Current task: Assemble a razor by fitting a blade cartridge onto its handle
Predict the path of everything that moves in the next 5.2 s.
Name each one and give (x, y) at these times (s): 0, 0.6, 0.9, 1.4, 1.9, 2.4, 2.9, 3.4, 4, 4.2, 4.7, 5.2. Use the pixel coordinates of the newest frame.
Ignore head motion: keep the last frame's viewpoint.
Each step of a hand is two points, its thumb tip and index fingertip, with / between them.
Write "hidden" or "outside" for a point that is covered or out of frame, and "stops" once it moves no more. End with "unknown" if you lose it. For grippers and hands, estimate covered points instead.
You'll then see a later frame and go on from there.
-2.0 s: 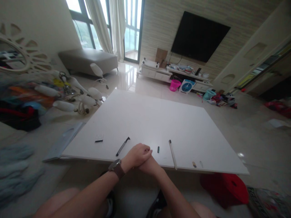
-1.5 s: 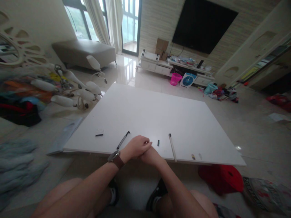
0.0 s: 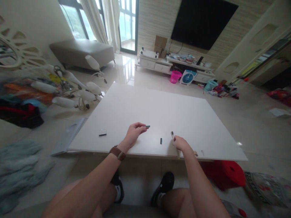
beige toothbrush with dark bristles: (176, 144) (166, 130) (161, 132) stops
left hand: (147, 127)/(145, 127) (145, 124)/(143, 123) (149, 129)/(149, 127) (152, 131)/(153, 129) (153, 131)/(152, 133) (153, 131)/(154, 131) (153, 132)/(153, 132) (153, 132)/(153, 132) (153, 131)/(152, 132) (153, 131)/(152, 132) (153, 131)/(152, 132) (152, 129)/(153, 128)
right hand: (175, 142)/(173, 142) (167, 133)/(163, 132) (155, 129)/(155, 130) (153, 131)/(155, 131) (151, 133)/(154, 133) (152, 132)/(155, 132) (152, 133)/(154, 133) (152, 133)/(154, 133) (152, 133)/(154, 133) (152, 133)/(154, 133) (152, 133)/(153, 133) (153, 130)/(154, 131)

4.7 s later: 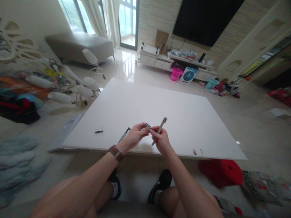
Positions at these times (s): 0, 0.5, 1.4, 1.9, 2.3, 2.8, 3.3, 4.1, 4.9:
left hand: (151, 129)/(150, 129) (149, 126)/(150, 126) (151, 132)/(150, 131) (146, 124)/(147, 125) (147, 126)/(148, 127) (148, 128)/(149, 129) (148, 127)/(149, 129) (147, 128)/(149, 127) (146, 128)/(148, 129)
right hand: (150, 131)/(151, 130) (151, 127)/(152, 129) (152, 128)/(153, 129) (151, 127)/(149, 131) (156, 126)/(155, 130) (155, 127)/(154, 130) (154, 128)/(153, 131) stops

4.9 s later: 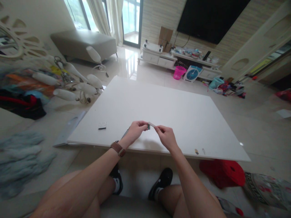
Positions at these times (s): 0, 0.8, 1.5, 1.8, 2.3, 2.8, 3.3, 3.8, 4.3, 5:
dark grey razor blade cartridge: (149, 126) (148, 124) (147, 125) (147, 126) (146, 124) (144, 123) (144, 122) (147, 125) (150, 129) (151, 130)
beige toothbrush with dark bristles: (159, 130) (161, 128) (160, 129) (158, 130) (156, 131) (154, 133) (151, 138) (142, 152) (141, 156) (140, 156)
left hand: (148, 126)/(150, 127) (147, 125)/(149, 126) (148, 125)/(149, 126) (147, 127)/(149, 127) (145, 125)/(147, 125) (143, 124)/(145, 124) (144, 123)/(145, 124) (146, 127)/(148, 126) (149, 130)/(150, 130) (150, 131)/(151, 131)
right hand: (155, 127)/(154, 132) (157, 125)/(157, 130) (156, 126)/(158, 133) (154, 127)/(156, 134) (152, 128)/(154, 136) (150, 131)/(153, 138) (147, 137)/(150, 142) (138, 154)/(140, 155) (139, 158)/(138, 159) (139, 159)/(138, 160)

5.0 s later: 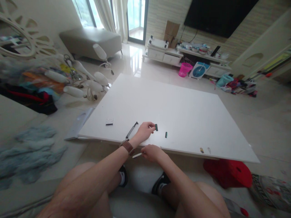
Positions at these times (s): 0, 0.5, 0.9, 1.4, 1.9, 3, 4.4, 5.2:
dark grey razor blade cartridge: (156, 127) (155, 126) (156, 125) (153, 122) (151, 119) (156, 122) stops
beige toothbrush with dark bristles: (145, 152) (146, 153) (145, 154) (146, 154) (147, 152) (164, 126) stops
left hand: (155, 128)/(157, 128) (153, 127)/(156, 128) (154, 127)/(156, 126) (152, 124)/(154, 124) (150, 120)/(152, 120) (157, 123)/(157, 125) (153, 122)/(154, 123) (153, 122)/(155, 123)
right hand: (144, 154)/(143, 156) (144, 155)/(143, 156) (143, 157)/(143, 157) (143, 157)/(143, 157) (143, 154)/(144, 155) (158, 124)/(158, 127) (160, 123)/(158, 129) (160, 123)/(160, 131)

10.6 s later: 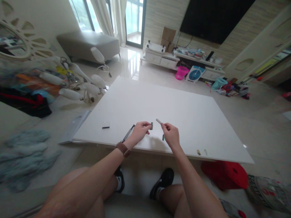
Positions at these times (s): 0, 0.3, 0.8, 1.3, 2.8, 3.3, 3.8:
beige toothbrush with dark bristles: (165, 127) (165, 127) (161, 130) (164, 127) (160, 130) (157, 134) (155, 139)
right hand: (161, 124)/(160, 129) (161, 124)/(160, 129) (157, 127)/(158, 133) (160, 125)/(160, 130) (157, 128)/(156, 132) (154, 133)/(155, 137) (154, 141)/(151, 140)

